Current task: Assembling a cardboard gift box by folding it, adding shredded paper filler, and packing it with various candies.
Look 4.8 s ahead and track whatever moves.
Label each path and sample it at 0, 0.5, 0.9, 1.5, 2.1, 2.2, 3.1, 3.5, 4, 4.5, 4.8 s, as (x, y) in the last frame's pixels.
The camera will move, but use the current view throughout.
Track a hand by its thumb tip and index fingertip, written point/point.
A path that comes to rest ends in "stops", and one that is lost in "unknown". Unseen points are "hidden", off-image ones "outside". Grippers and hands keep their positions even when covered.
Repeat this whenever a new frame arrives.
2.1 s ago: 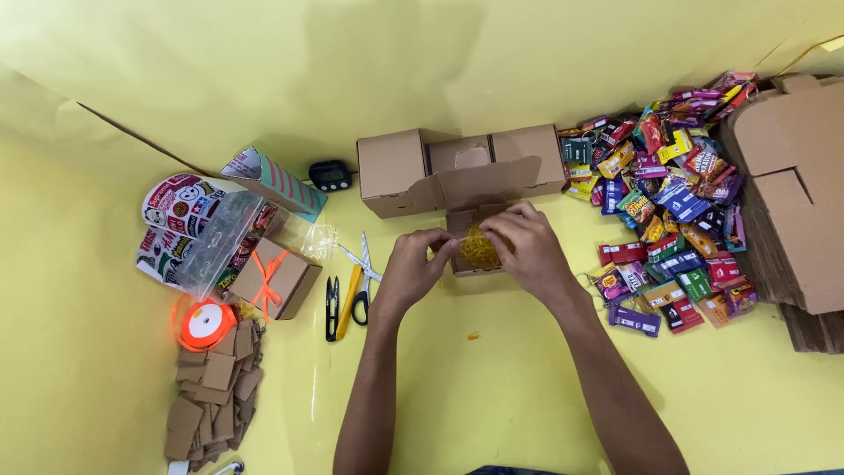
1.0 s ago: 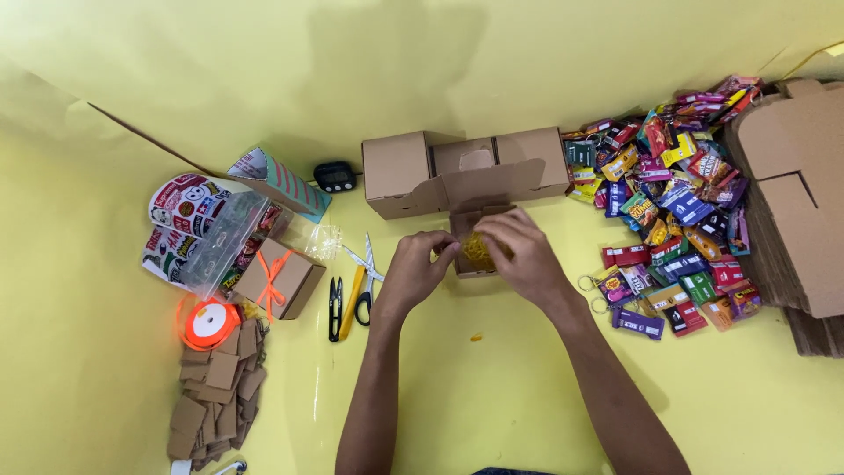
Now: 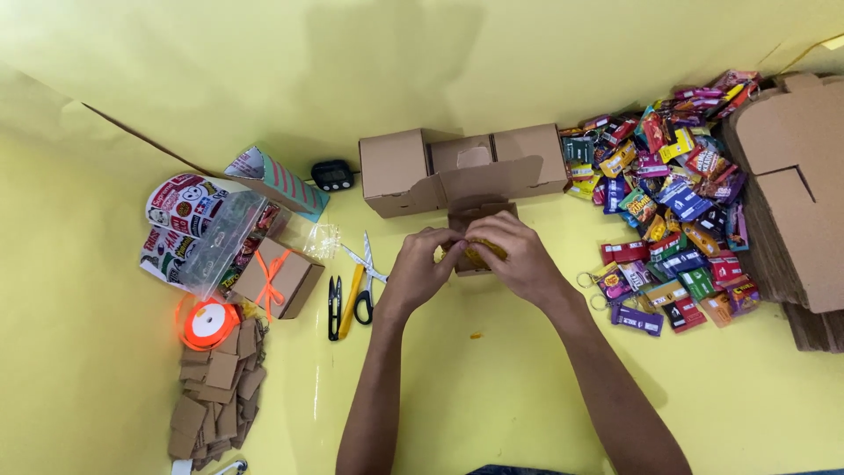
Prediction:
right hand: (472, 243)/(461, 236) (489, 230)/(481, 226) (472, 244)/(461, 233) (486, 233)/(473, 225) (488, 232)/(480, 224) (492, 226)/(480, 220) (487, 232)/(478, 225) (473, 241)/(464, 231) (481, 233)/(469, 229) (483, 230)/(474, 225) (481, 237)/(471, 230)

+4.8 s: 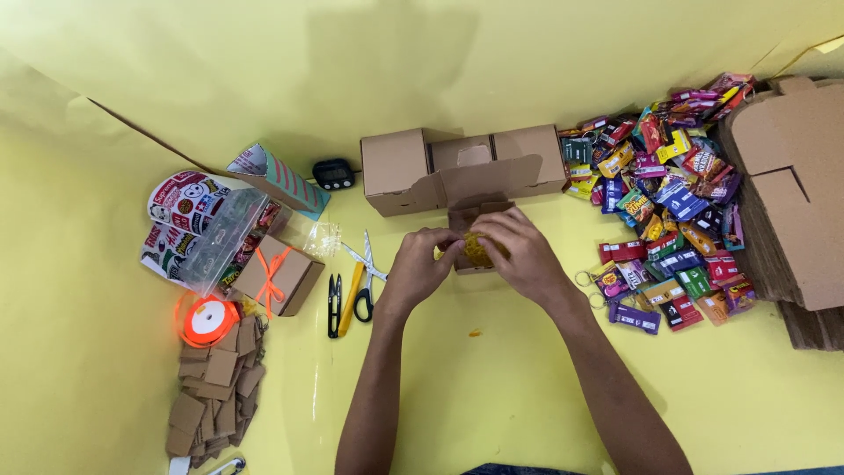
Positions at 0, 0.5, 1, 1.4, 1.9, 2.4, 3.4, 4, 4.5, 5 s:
left hand: (462, 246)/(468, 244) (459, 241)/(465, 239) (464, 244)/(471, 242) (459, 244)/(463, 242) (457, 240)/(466, 241) (458, 240)/(467, 240) (460, 239)/(467, 240) (452, 242)/(458, 243) (408, 227)/(397, 255) (392, 230)/(390, 253)
right hand: (479, 236)/(470, 229) (480, 232)/(473, 227) (475, 239)/(465, 234) (489, 231)/(475, 221) (479, 234)/(472, 229) (474, 234)/(467, 228) (482, 227)/(473, 225) (478, 233)/(468, 229) (492, 224)/(485, 223) (487, 309)/(475, 309)

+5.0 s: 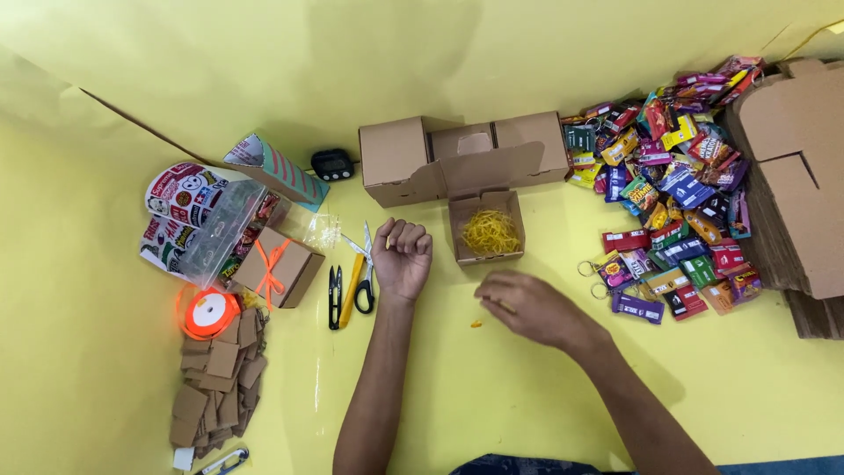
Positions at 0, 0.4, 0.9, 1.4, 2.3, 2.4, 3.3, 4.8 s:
small clump of yellow paper shreds: (476, 325) (475, 326) (492, 259) (477, 238) (465, 206) (464, 207) (461, 210) (466, 216)
left hand: (391, 222)/(390, 245) (385, 225)/(386, 246) (371, 223)/(374, 246) (478, 242)/(482, 233) (460, 210)/(465, 210) (459, 212)/(464, 213) (456, 210)/(461, 208) (460, 224)/(468, 216)
right hand: (488, 301)/(476, 301) (478, 327)/(482, 328) (494, 259)/(491, 261) (481, 239)/(476, 240) (506, 186)/(494, 185) (500, 187)/(486, 185) (471, 208)/(464, 210) (482, 215)/(472, 212)

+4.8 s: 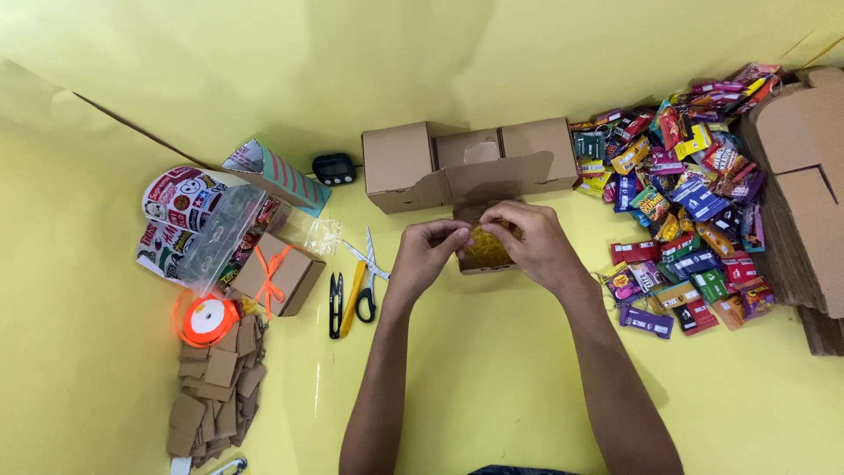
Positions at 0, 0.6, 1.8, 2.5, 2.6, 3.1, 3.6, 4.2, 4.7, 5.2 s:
small clump of yellow paper shreds: (472, 228) (470, 233) (471, 237) (470, 236) (469, 237) (469, 238) (461, 236) (473, 239) (466, 237) (447, 244)
left hand: (465, 234)/(473, 225) (464, 240)/(472, 234) (464, 247)/(476, 239) (465, 242)/(476, 238) (465, 242)/(472, 240) (467, 243)/(475, 241) (457, 240)/(463, 239) (469, 244)/(477, 244) (464, 239)/(470, 239) (445, 247)/(449, 247)

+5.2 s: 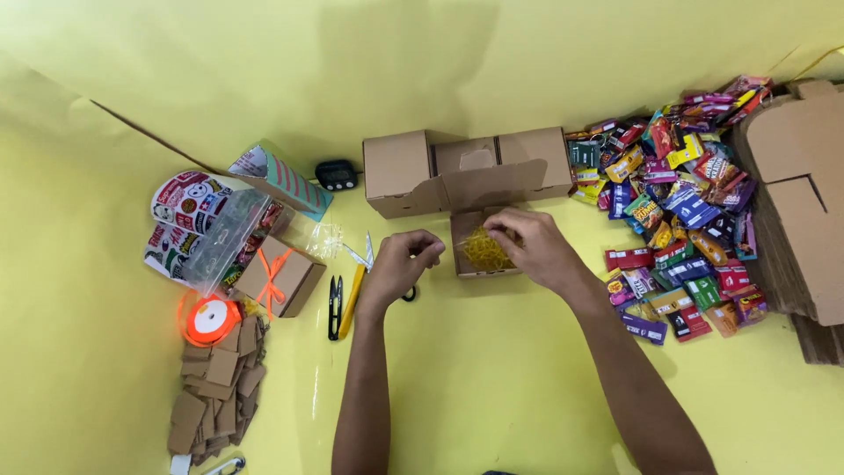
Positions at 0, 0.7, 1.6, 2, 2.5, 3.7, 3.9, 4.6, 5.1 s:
small clump of yellow paper shreds: (443, 247) (478, 235) (464, 237) (464, 235) (457, 238) (456, 246) (461, 241) (462, 244) (456, 240)
left hand: (440, 250)/(445, 249) (482, 243)/(489, 233) (461, 241)/(470, 240) (462, 242)/(470, 243) (453, 243)/(462, 243) stops
right hand: (493, 232)/(481, 229) (488, 232)/(478, 224) (489, 234)/(480, 227) (475, 241)/(462, 231) (487, 232)/(479, 226) (483, 233)/(472, 225) (474, 242)/(461, 232) (488, 235)/(475, 227) (483, 238)/(474, 233)

